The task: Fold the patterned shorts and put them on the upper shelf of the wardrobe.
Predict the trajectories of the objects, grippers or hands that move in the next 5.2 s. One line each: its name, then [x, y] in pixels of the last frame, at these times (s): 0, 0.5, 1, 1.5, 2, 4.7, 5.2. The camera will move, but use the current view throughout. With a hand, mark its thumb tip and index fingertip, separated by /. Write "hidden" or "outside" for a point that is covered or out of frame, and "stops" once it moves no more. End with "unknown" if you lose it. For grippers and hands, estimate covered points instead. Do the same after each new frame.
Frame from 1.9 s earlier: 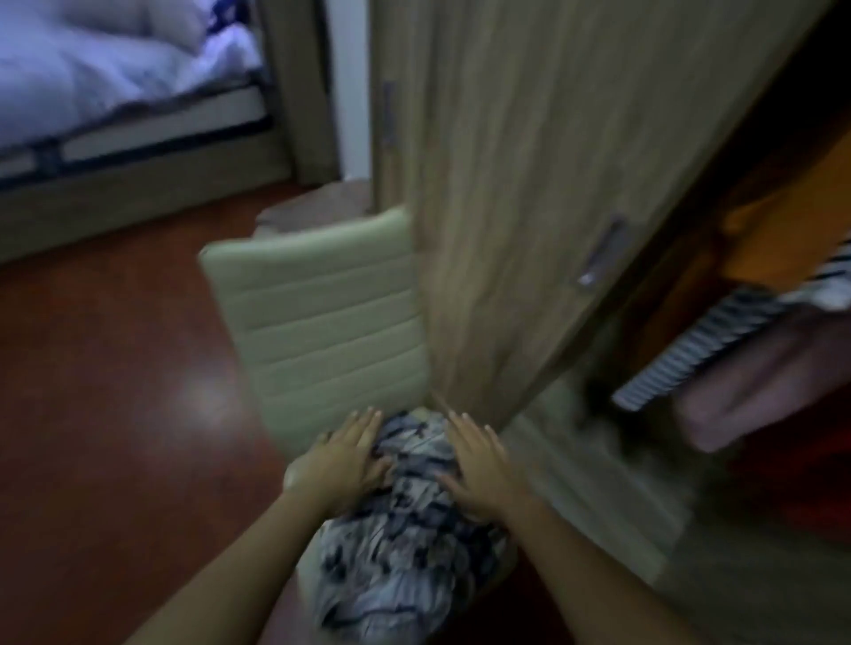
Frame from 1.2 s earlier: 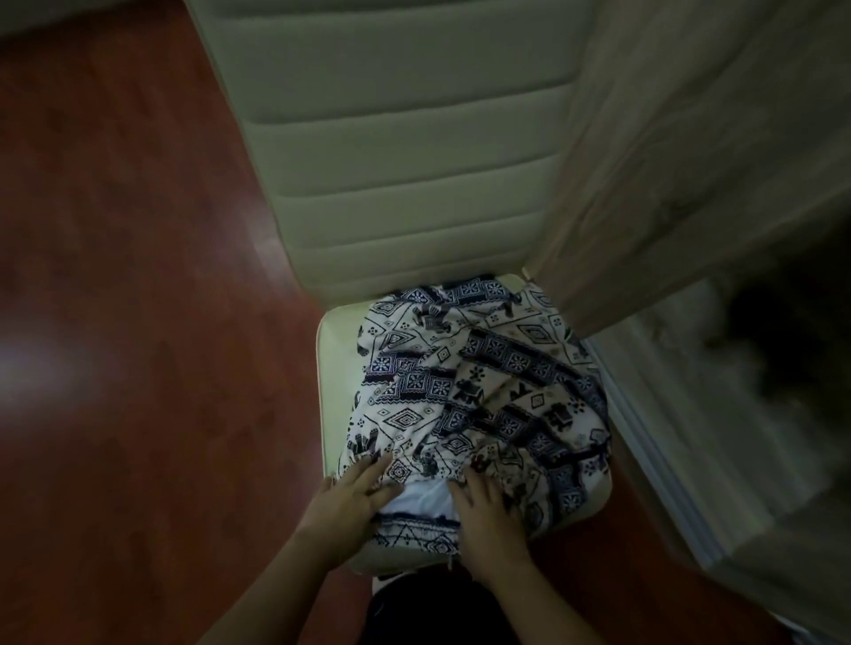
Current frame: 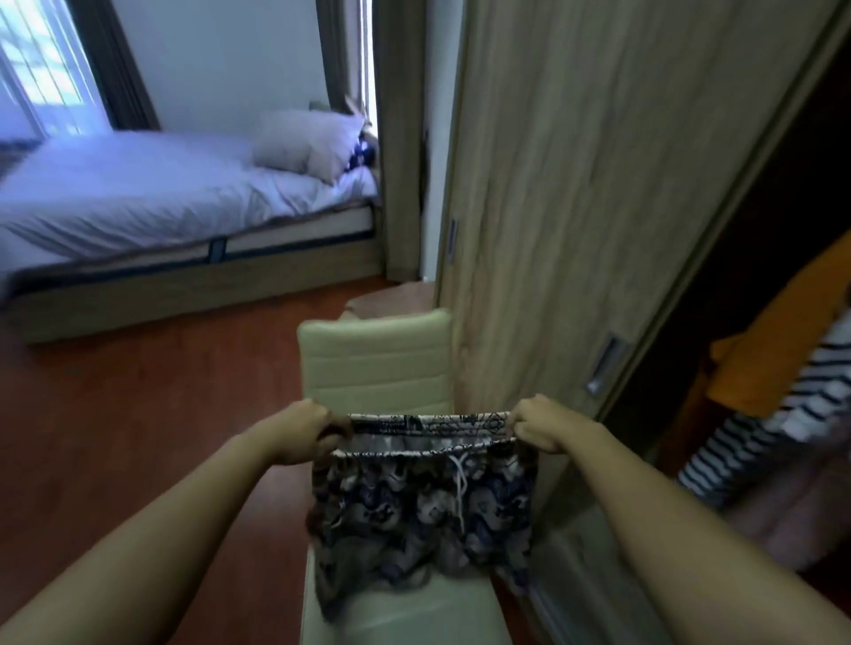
black and white patterned shorts: [423, 505] [410, 457] [414, 453] [384, 430] [392, 475] hidden hidden
left hand: [341, 431]/[344, 434] [298, 372]/[303, 354] [273, 374]/[282, 368] [260, 308]/[263, 261] [310, 318]/[308, 327] unknown
right hand: [519, 426]/[504, 437] [509, 380]/[518, 368] [497, 366]/[536, 355] [519, 302]/[515, 278] [468, 321]/[469, 324] unknown

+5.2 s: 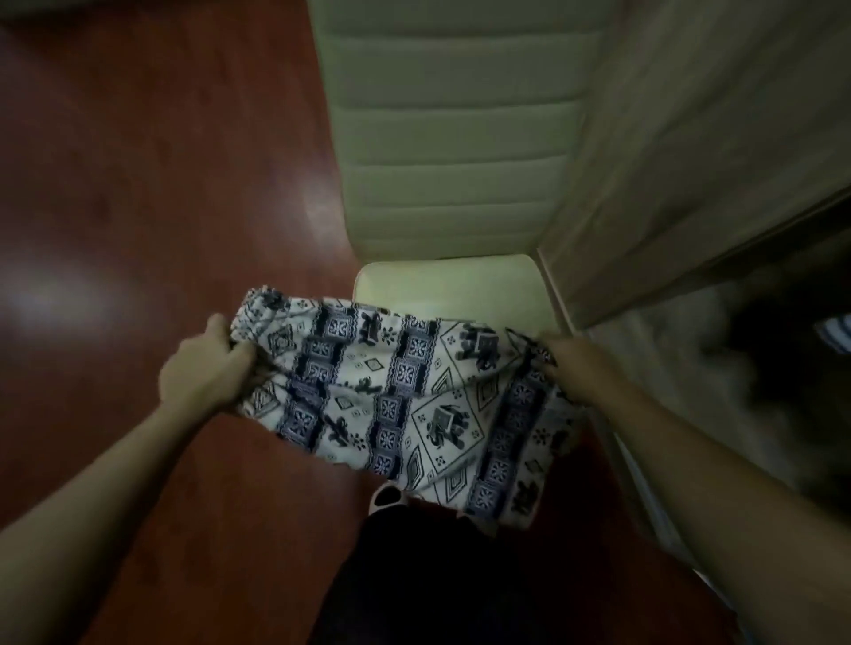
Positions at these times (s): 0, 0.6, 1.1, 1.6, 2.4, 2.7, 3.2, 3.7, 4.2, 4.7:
black and white patterned shorts: hidden [404, 381] [435, 372] [435, 367] [427, 352] [438, 336] [433, 352] stops

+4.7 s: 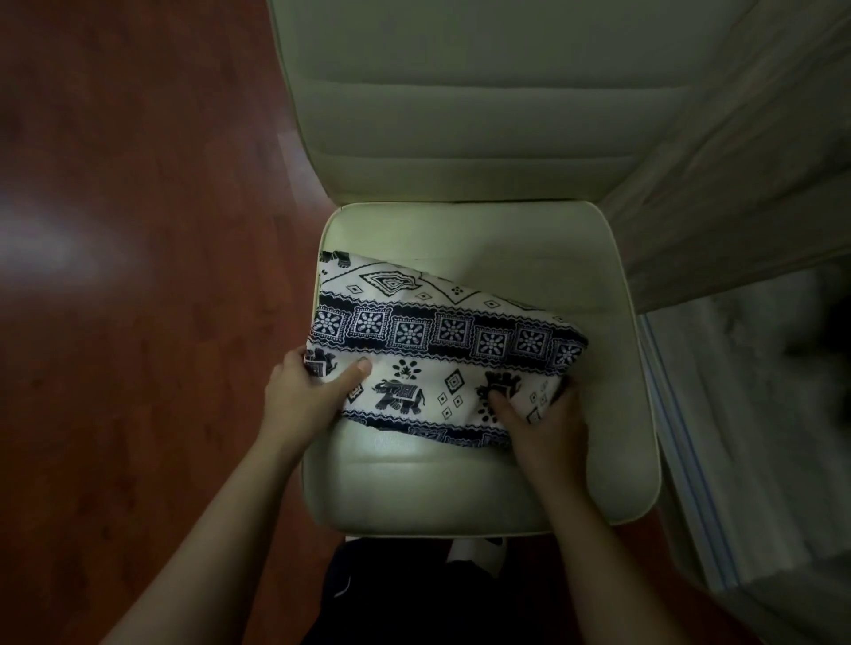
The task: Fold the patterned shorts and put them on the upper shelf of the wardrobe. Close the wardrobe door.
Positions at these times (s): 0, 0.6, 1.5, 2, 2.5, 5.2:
black and white patterned shorts: [441, 356] [606, 104] hidden hidden hidden hidden
left hand: [370, 361]/[324, 351] [359, 73]/[288, 47] unknown
right hand: [493, 393]/[542, 374] [804, 163]/outside unknown

